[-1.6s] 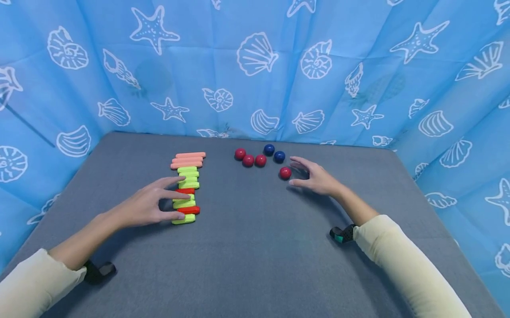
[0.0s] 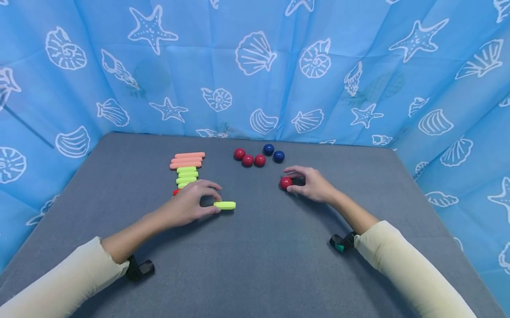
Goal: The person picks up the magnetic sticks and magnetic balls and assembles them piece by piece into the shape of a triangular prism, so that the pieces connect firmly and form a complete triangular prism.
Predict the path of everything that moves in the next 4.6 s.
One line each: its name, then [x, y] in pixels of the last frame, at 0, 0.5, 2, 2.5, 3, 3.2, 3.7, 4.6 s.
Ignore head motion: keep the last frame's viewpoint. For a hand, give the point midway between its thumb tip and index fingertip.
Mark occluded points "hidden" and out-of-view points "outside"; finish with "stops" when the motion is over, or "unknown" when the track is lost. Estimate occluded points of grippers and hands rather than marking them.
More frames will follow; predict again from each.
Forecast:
red magnetic ball: [286, 183] [279, 192] [279, 192] [280, 192] [280, 192] [280, 193] [279, 194] [285, 199]
red magnetic ball: [239, 154] [239, 154] [240, 153] [232, 158] [238, 182] [246, 188] [249, 186] [269, 175]
short yellow magnetic stick: [225, 205] [249, 193] [264, 190] [264, 190] [264, 190] [264, 190] [264, 190] [277, 186]
left hand: [225, 209] [251, 195] [246, 151] [238, 153] [244, 177] [252, 183] [254, 182] [203, 205]
right hand: [291, 181] [284, 190] [285, 192] [284, 193] [284, 192] [284, 192] [283, 190] [289, 194]

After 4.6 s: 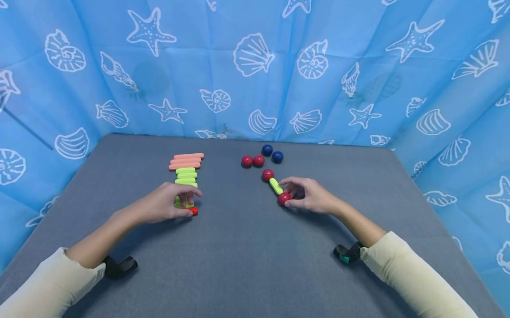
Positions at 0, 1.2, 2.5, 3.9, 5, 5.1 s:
short red magnetic stick: [191, 211] [228, 207] [262, 204] stops
short yellow magnetic stick: hidden hidden hidden [221, 191] [255, 185] [255, 185]
left hand: [202, 206] [233, 202] [219, 196] [223, 188] [254, 169] [252, 163]

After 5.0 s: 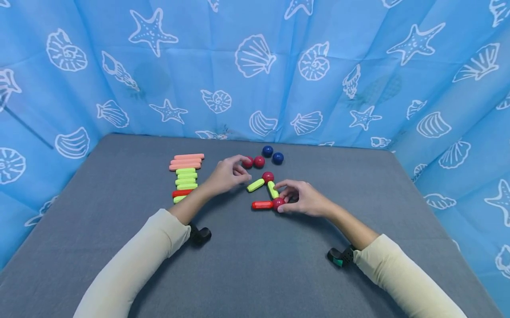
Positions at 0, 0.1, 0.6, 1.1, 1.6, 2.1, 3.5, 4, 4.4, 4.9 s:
red magnetic ball: [248, 163] [248, 163] [247, 164] [239, 182] [245, 202] [247, 201] [246, 204] stops
left hand: [255, 170] [253, 164] [253, 158] [245, 175] [253, 195] [253, 194] [253, 195] [255, 193] [256, 194] [245, 194]
right hand: [281, 198] [281, 198] [281, 199] [282, 199] [282, 199] [281, 199] [272, 175] [269, 177] [277, 186] [282, 198]

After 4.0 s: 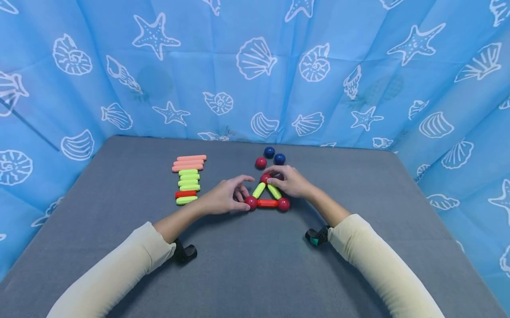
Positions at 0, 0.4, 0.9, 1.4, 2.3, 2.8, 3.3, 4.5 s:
short yellow magnetic stick: [186, 201] [186, 201] [186, 201] [188, 201] [190, 201] [230, 186] [265, 170] [267, 170]
left hand: [257, 194] [258, 194] [247, 194] [245, 180] [202, 199] [239, 182] [272, 166] [193, 194]
right hand: [271, 177] [278, 187] [284, 199] stops

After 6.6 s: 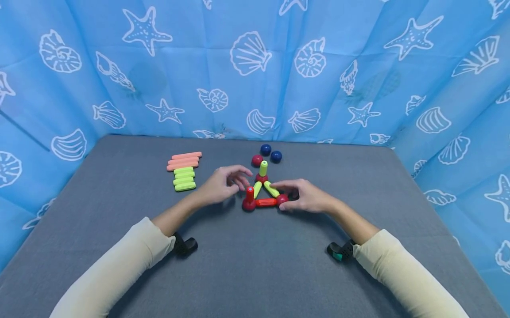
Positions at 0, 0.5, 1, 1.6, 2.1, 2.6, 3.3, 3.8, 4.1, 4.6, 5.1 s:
blue magnetic ball: [276, 156] [276, 156] [276, 156] [276, 156] [276, 156] [276, 156] [275, 155] [284, 147] [275, 158] [251, 185] [252, 186]
left hand: [252, 180] [262, 154] [260, 151] [267, 154] [258, 178] [254, 199] [255, 200] [254, 200] [255, 200] [255, 200] [251, 197]
right hand: [281, 196] [281, 196] [281, 196] [281, 196] [281, 196] [281, 193] [282, 154] [289, 145] [281, 155] [257, 182] [275, 186]

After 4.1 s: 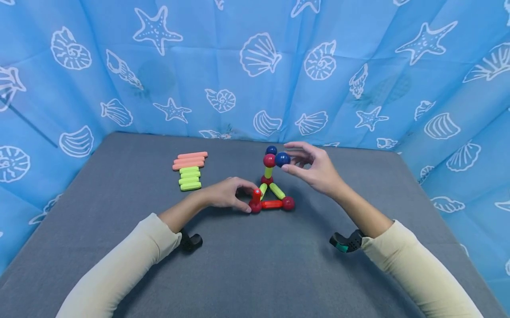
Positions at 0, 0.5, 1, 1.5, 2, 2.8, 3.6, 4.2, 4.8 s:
blue magnetic ball: [283, 160] [258, 187] stops
long pink magnetic stick: [188, 165] [188, 165] [188, 165] [189, 165] [189, 164] [188, 156] [247, 174] [259, 173] [266, 175]
left hand: [261, 202] [261, 202] [257, 199] [207, 160] [184, 162] [183, 150] [248, 161] [264, 163] [261, 166]
right hand: [289, 157] [264, 184] [282, 189] [286, 200] stops

